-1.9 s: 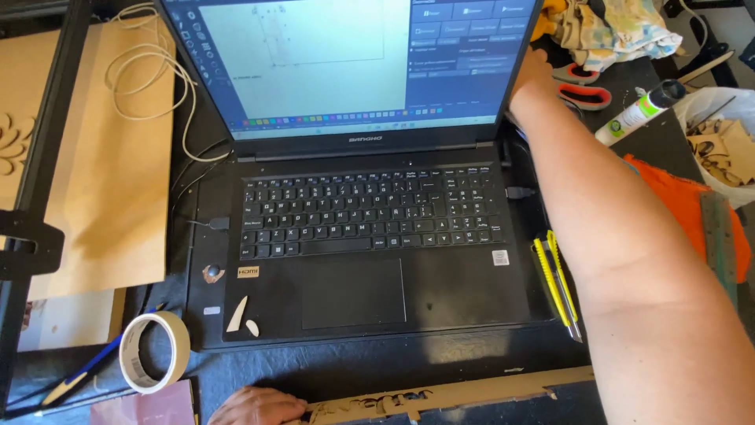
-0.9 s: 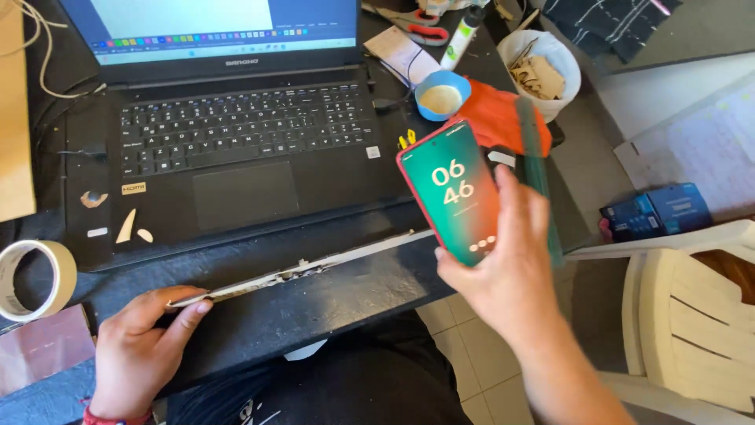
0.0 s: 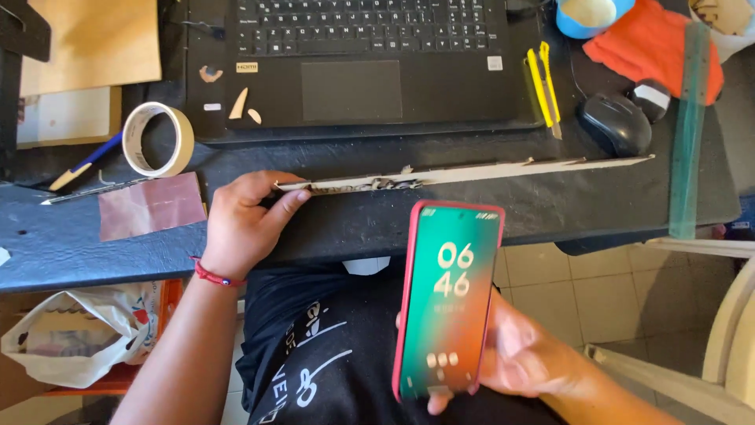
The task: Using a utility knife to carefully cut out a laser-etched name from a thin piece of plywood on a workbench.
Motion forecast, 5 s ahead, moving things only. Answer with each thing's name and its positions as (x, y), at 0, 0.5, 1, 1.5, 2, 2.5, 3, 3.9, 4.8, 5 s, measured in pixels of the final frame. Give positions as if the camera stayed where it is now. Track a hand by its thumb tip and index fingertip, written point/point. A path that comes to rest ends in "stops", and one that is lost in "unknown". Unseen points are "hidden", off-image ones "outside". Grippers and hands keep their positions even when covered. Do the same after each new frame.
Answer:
smartphone in red case: (448, 301) (460, 261) (477, 197) (436, 183) (366, 194) (261, 214) (223, 167) (253, 107) stops
laser-etched plywood strip: (466, 175) (465, 172) (469, 186) (479, 199) (457, 207) stops
left hand: (306, 195)/(301, 183) (305, 196)/(301, 184) (307, 211)/(307, 194) (321, 248)/(315, 226) (293, 254)/(295, 221) (227, 253)/(240, 212) (198, 187)/(214, 163) (213, 124)/(216, 104) (241, 219)/(233, 180) (294, 262)/(286, 193)
right hand: (506, 379)/(428, 291) (439, 336)/(449, 274) (540, 205)/(458, 203) (493, 185)/(414, 186) (419, 189)/(348, 195) (299, 202)/(254, 204) (275, 238)/(257, 158) (299, 180)/(293, 109) (366, 229)/(353, 165) (430, 263)/(411, 194)

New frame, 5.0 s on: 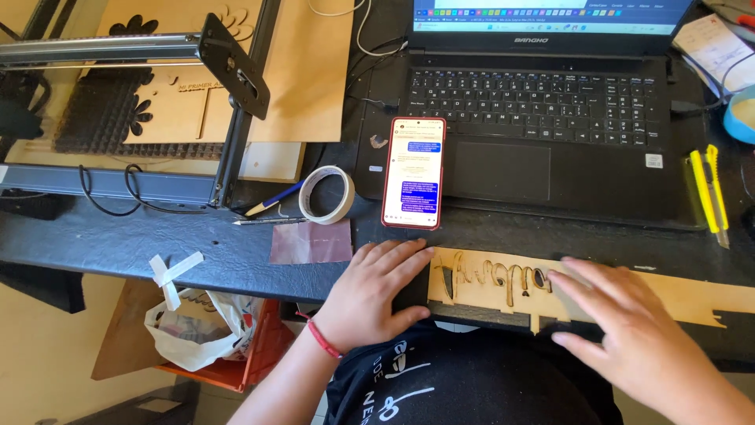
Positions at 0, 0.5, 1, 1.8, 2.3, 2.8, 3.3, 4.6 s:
laser-etched plywood strip: (602, 295) (604, 297) (596, 285) (624, 276) (621, 273) (616, 271) (607, 274) (608, 304)
left hand: (428, 313)/(433, 250) (447, 309)/(456, 252) (440, 279)/(446, 258) (455, 272)/(459, 250) (465, 277)/(462, 278) (466, 275)/(465, 275) (469, 275)/(458, 273) (453, 345)/(442, 274)
right hand: (558, 343)/(550, 271) (607, 340)/(598, 269) (621, 303)/(609, 278) (562, 255)/(568, 245) (553, 258)/(566, 256) (546, 257)/(570, 257) (549, 261)/(573, 264) (562, 323)/(563, 315)

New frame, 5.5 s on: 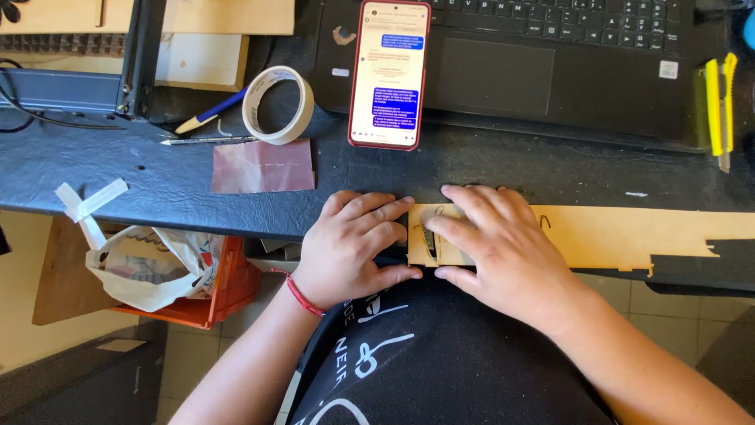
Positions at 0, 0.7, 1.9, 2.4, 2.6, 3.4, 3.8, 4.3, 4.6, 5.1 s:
yellow utility knife: (721, 109) (721, 109) (523, 226) (523, 229) (526, 236) (493, 245) (482, 246) (484, 251) (497, 241) (507, 258)
left hand: (424, 276)/(402, 236) (424, 274)/(403, 232) (428, 277)/(416, 200) stops
right hand: (442, 277)/(430, 220) (535, 230)/(547, 176) (476, 239)/(476, 226) (514, 223)/(487, 221) (516, 234)/(493, 221) (458, 244)/(471, 226) (449, 245)/(462, 230) (451, 247)/(462, 231) (463, 241)/(478, 224) (472, 255)/(485, 240)

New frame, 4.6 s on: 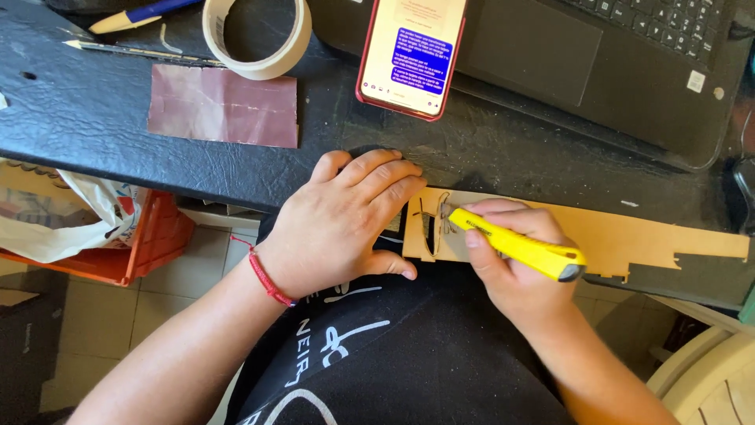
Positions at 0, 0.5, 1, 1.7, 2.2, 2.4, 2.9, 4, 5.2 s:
yellow utility knife: (514, 243) (524, 264) (538, 259) (525, 263) (547, 203) (543, 200) (538, 203) (535, 201) (536, 193)
left hand: (423, 280)/(419, 178) (423, 279)/(420, 178) (423, 280)/(422, 177) (421, 279)/(419, 179) (421, 264)/(423, 178) stops
right hand: (472, 236)/(493, 220) (480, 253)/(498, 239) (495, 250)/(514, 234) (486, 250)/(504, 241) (515, 218)/(505, 205) (512, 218)/(504, 200) (504, 226)/(502, 206) (503, 223)/(503, 204) (505, 215)/(503, 195)

